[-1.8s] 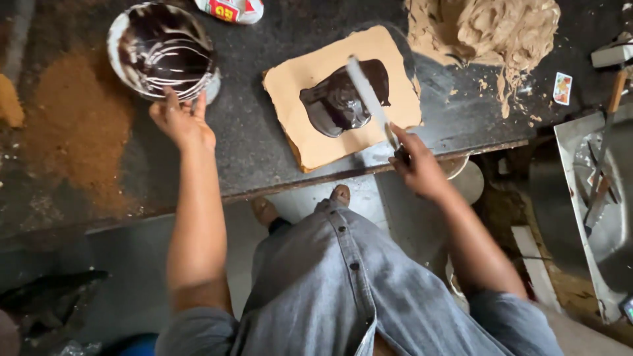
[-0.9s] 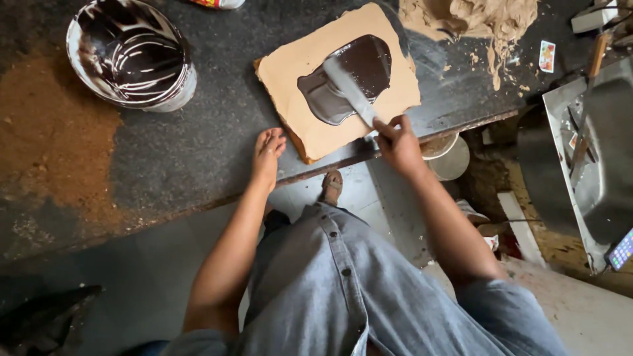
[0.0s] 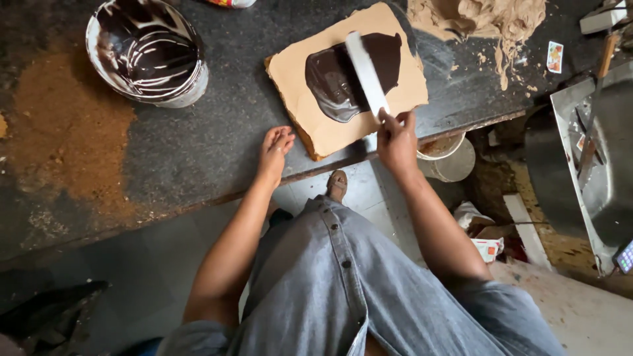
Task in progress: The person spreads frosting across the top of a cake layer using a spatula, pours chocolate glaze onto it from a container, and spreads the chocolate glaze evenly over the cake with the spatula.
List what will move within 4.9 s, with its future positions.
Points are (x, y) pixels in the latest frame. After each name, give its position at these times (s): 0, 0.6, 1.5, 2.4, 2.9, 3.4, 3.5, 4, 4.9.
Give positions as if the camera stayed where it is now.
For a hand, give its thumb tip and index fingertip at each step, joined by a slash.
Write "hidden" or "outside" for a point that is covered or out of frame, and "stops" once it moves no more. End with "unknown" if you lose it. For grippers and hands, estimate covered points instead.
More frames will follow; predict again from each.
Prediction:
metal icing spatula: (370, 81) (383, 70) (339, 87) (368, 78) (388, 89) (393, 88) (383, 109) (376, 104) (343, 117)
left hand: (283, 131)/(287, 128) (275, 129)/(279, 127) (272, 126)/(279, 125) (268, 130)/(274, 126) (261, 132)/(265, 130) (267, 131)/(265, 127) (269, 131)/(267, 128) (265, 127)/(276, 124) (270, 128)/(281, 128)
right hand: (379, 129)/(376, 112) (402, 109)/(399, 94) (358, 125)/(358, 113) (390, 116)/(383, 97) (424, 112)/(417, 97) (427, 110)/(418, 100) (419, 129)/(410, 118) (397, 144)/(394, 129) (357, 158)/(355, 144)

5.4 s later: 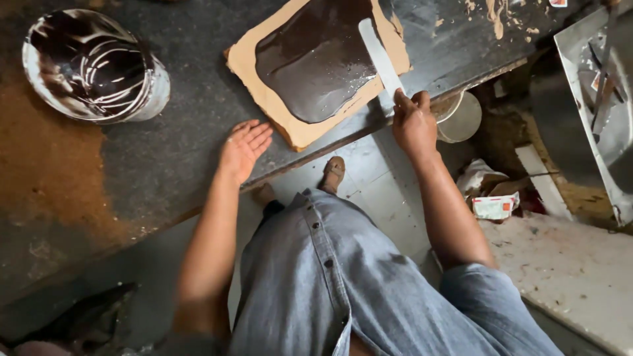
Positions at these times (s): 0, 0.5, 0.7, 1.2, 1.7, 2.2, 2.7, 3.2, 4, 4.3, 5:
metal icing spatula: (384, 66) (370, 56) (367, 47) (284, 82) (286, 95) (365, 24) (373, 40) (303, 114) (316, 97) (357, 81) (386, 59)
left hand: (245, 127)/(256, 123) (243, 129)/(254, 124) (245, 128)/(256, 122) (249, 126)/(260, 122) (248, 126)/(260, 124) (242, 126)/(256, 124) (243, 127)/(256, 126) (246, 123)/(259, 122) (234, 117)/(261, 122) (222, 117)/(258, 123) (212, 118)/(251, 121)
right hand: (398, 109)/(397, 93) (389, 101)/(387, 84) (383, 91)/(380, 76) (313, 119)/(309, 102) (317, 133)/(311, 111) (384, 63)/(379, 49) (395, 81)/(390, 63) (338, 148)/(332, 132) (336, 139)/(333, 123) (371, 121)/(371, 107) (410, 104)/(406, 85)

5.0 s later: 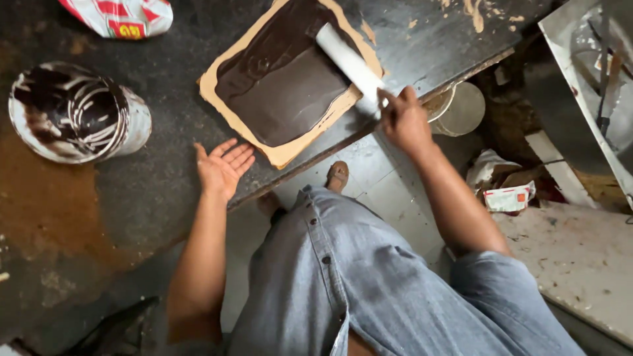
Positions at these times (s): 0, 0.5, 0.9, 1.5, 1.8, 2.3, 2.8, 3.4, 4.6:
metal icing spatula: (356, 69) (306, 119) (315, 114) (315, 117) (366, 71) (345, 55) (253, 100) (258, 92) (286, 60)
left hand: (194, 143)/(235, 140) (197, 143)/(236, 139) (201, 140)/(237, 138) (203, 140)/(238, 139) (198, 139)/(235, 138) (201, 140)/(237, 139) (206, 138)/(239, 135) (205, 138)/(238, 136) (198, 136)/(234, 133)
right hand: (385, 111)/(379, 93) (338, 151)/(332, 136) (333, 159)/(330, 141) (339, 154)/(336, 138) (383, 115)/(381, 99) (362, 94)/(359, 79) (285, 127)/(281, 113) (289, 126)/(285, 106) (317, 91)/(310, 78)

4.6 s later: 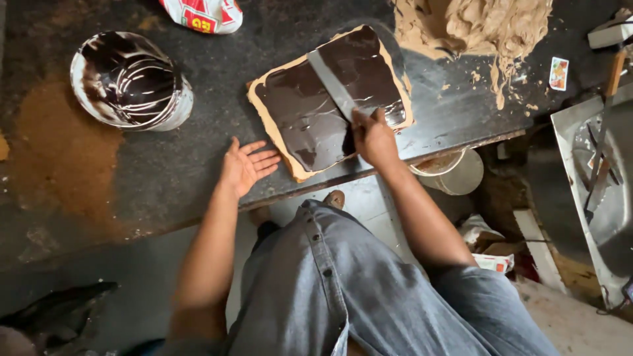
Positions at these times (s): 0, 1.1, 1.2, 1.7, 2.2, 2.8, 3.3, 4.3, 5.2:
metal icing spatula: (337, 92) (280, 128) (278, 130) (343, 100) (374, 99) (390, 89) (379, 116) (298, 159) (388, 121)
right hand: (357, 125)/(354, 113) (298, 167)/(299, 147) (296, 168)/(297, 148) (356, 133)/(355, 121) (397, 134)/(396, 116) (417, 119)/(412, 106) (400, 152)/(396, 137) (315, 201)/(315, 184) (400, 160)/(400, 144)

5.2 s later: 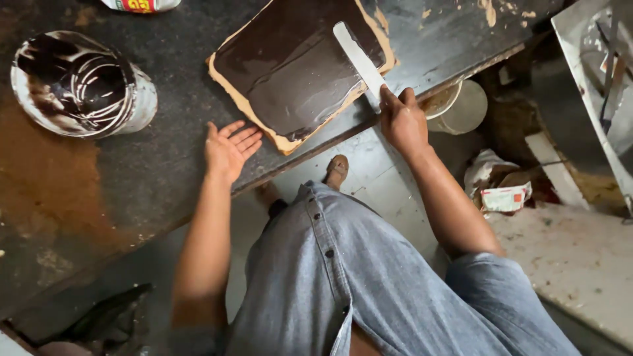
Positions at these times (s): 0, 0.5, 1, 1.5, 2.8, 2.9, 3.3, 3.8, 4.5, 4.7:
metal icing spatula: (364, 65) (360, 73) (371, 39) (290, 127) (356, 98) (374, 88) (391, 55) (266, 134) (257, 91) (288, 59)
left hand: (209, 122)/(243, 122) (204, 124)/(239, 122) (204, 124)/(240, 122) (207, 124)/(242, 122) (214, 122)/(246, 123) (214, 122)/(246, 123) (209, 121)/(243, 123) (207, 124)/(241, 123) (202, 137)/(241, 137) (201, 137)/(240, 136)
right hand: (385, 106)/(382, 88) (397, 104)/(393, 86) (397, 76)/(393, 60) (334, 151)/(324, 135) (373, 143)/(372, 123) (390, 133)/(391, 113) (403, 99)/(407, 83) (312, 149)/(302, 135) (292, 121)/(285, 106) (312, 95)/(309, 81)

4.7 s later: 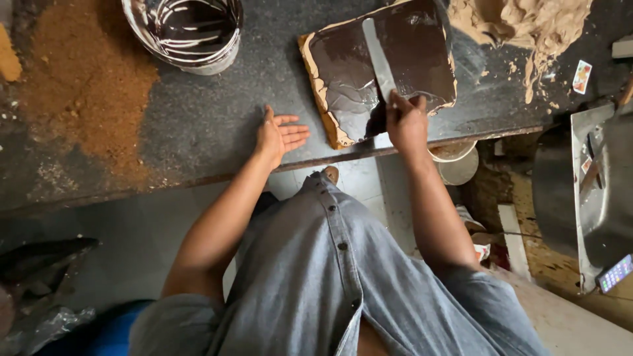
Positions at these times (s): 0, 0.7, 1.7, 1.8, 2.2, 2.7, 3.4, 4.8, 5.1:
metal icing spatula: (382, 67) (435, 42) (358, 66) (390, 55) (377, 68) (441, 51) (374, 91) (429, 86) (378, 121)
right hand: (389, 106)/(391, 93) (440, 76)/(442, 64) (375, 106)/(376, 88) (401, 94)/(403, 78) (394, 110)/(393, 90) (439, 91)/(439, 77) (392, 132)/(393, 117) (437, 133)/(441, 114) (400, 161)/(400, 143)

